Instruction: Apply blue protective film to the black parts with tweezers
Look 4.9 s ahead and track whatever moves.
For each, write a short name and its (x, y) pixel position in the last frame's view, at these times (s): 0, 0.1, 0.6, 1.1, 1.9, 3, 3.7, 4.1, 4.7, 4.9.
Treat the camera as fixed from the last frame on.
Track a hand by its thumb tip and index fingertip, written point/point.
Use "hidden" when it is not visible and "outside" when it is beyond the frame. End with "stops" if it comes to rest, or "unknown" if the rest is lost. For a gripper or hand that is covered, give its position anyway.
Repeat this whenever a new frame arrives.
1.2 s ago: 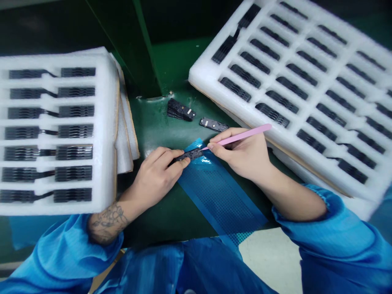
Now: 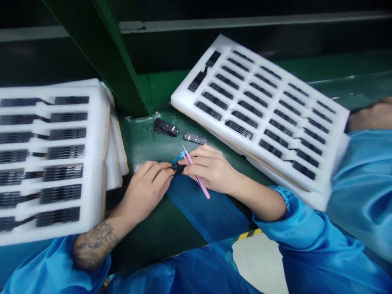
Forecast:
pink tweezers: (197, 173) (198, 173) (211, 145) (212, 170) (204, 165) (198, 168) (213, 151) (212, 148) stops
flat black part: (178, 167) (179, 168) (195, 137) stops
flat black part: hidden hidden (175, 164) (168, 161) (171, 165) (172, 168) (172, 162) stops
left hand: (170, 178)/(173, 173) (170, 177)/(173, 172) (167, 174)/(171, 171) (173, 183)/(173, 167) (174, 181)/(172, 173) (177, 184)/(171, 177) (176, 183)/(176, 170) (173, 180)/(176, 169) stops
right hand: (184, 174)/(184, 173) (187, 172)/(187, 173) (205, 143)/(201, 144) (200, 170)/(184, 174) (180, 177)/(183, 171) (175, 177)/(177, 175) (188, 157)/(192, 156) (187, 153)/(192, 153) stops

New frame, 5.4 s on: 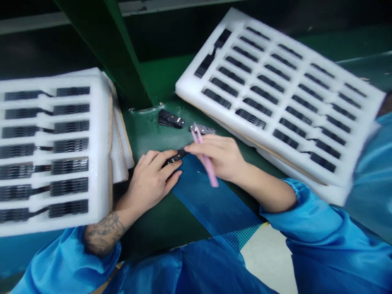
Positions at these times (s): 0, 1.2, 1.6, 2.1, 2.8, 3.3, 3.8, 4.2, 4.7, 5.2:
pink tweezers: (205, 157) (210, 165) (210, 166) (218, 168) (218, 166) (210, 165) (208, 167) (221, 156) (233, 140) (218, 152)
blue protective film sheet: (214, 203) (214, 200) (215, 196) (217, 191) (212, 199) (212, 197) (213, 198) (216, 199) (210, 198) (210, 198)
flat black part: (175, 158) (181, 154) (182, 154) (180, 147) (180, 147) (180, 147) (180, 147) (180, 147) (181, 145) (181, 157)
left hand: (177, 172)/(180, 162) (183, 180)/(181, 162) (182, 177)/(180, 161) (181, 181)/(181, 165) (181, 178)/(179, 172) (182, 176)/(179, 174) (181, 176)/(177, 176) (182, 181)/(181, 170) (175, 161)/(179, 150) (173, 165)/(178, 158)
right hand: (192, 154)/(185, 152) (196, 180)/(200, 169) (196, 172)/(204, 171) (199, 170)/(213, 173) (193, 174)/(187, 166) (185, 178)/(184, 170) (183, 178)/(181, 174) (191, 164)/(193, 161) (202, 144)/(205, 144) (193, 167)/(196, 161)

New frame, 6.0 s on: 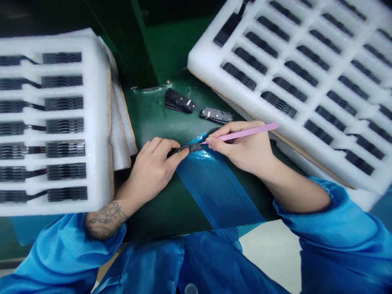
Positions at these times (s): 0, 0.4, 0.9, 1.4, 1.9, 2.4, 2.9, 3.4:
pink tweezers: (240, 134) (239, 135) (262, 133) (225, 130) (225, 131) (215, 150) (231, 154) (219, 148)
blue protective film sheet: (217, 189) (217, 189) (217, 189) (217, 189) (217, 189) (217, 189) (223, 194) (208, 177)
flat black part: (189, 149) (188, 148) (189, 149) (179, 136) (186, 142) hidden hidden hidden
stack of flat black parts: (217, 116) (217, 116) (217, 116) (210, 112) (208, 125) (188, 148) (182, 172) outside
left hand: (179, 159)/(187, 151) (179, 158)/(187, 150) (179, 157)/(185, 150) (172, 145)/(178, 143) (179, 148)/(179, 133) (190, 154)/(188, 144) (178, 186)/(178, 175) outside
right hand: (205, 140)/(208, 141) (206, 141)/(208, 142) (219, 143)/(215, 135) (217, 134)/(207, 130) (220, 131)/(214, 136) (205, 155)/(207, 160) (208, 177)/(226, 166) (200, 160)/(214, 154)

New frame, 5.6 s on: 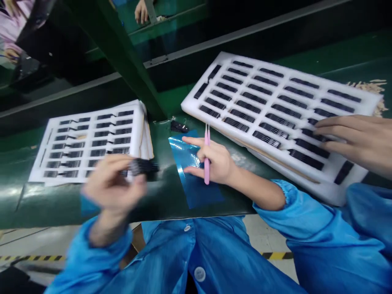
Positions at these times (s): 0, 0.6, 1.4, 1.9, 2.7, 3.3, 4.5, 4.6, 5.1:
pink tweezers: (207, 155) (201, 146) (200, 133) (202, 134) (207, 138) (199, 148) (205, 150) (206, 150) (198, 148)
blue protective film sheet: (196, 170) (192, 173) (199, 173) (199, 172) (207, 174) (195, 176) (198, 180) (194, 177) (195, 178)
stack of flat black parts: hidden (189, 144) (188, 137) (191, 135) (195, 131) (186, 134) (182, 140) (185, 138) (185, 138)
right hand: (183, 172)/(199, 165) (196, 146)/(196, 151) (197, 136)/(196, 138) (198, 135)/(198, 140) (199, 136)/(197, 139) (191, 146)/(181, 148) (193, 148)/(189, 145) (194, 147)/(184, 147) (184, 155)/(184, 150)

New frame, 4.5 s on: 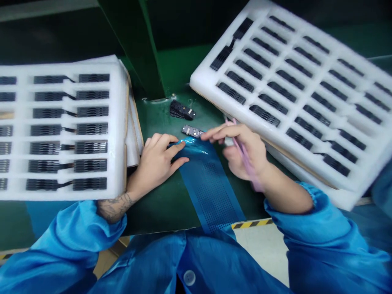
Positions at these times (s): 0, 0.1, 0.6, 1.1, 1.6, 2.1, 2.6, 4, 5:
pink tweezers: (243, 155) (251, 159) (222, 147) (222, 145) (236, 136) (254, 130) (243, 130) (241, 128) (241, 127)
stack of flat black parts: (194, 132) (197, 129) (197, 129) (197, 129) (197, 129) (199, 124) (194, 137) stops
left hand: (187, 158)/(185, 143) (187, 157)/(185, 144) (187, 154)/(184, 150) (188, 155)/(185, 151) (187, 157)/(185, 147) (191, 133)/(194, 126) (185, 146)/(189, 142) (185, 146)/(189, 142) (183, 146)/(201, 133)
right hand: (221, 151)/(210, 143) (231, 151)/(202, 146) (198, 155)/(198, 148) (198, 153)/(198, 148) (207, 139)/(210, 137) (221, 129)/(228, 128) (213, 129)/(218, 129) stops

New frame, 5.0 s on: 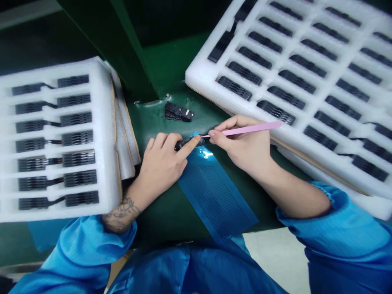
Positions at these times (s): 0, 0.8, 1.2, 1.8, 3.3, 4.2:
pink tweezers: (243, 130) (217, 154) (243, 137) (239, 133) (239, 132) (230, 139)
left hand: (180, 152)/(199, 137) (179, 151)/(184, 135) (185, 155)/(191, 146) stops
right hand: (209, 131)/(214, 134) (199, 153)/(199, 152) (219, 133)/(209, 132) (209, 130)/(211, 136) (208, 128)/(210, 134) (211, 144)/(204, 138)

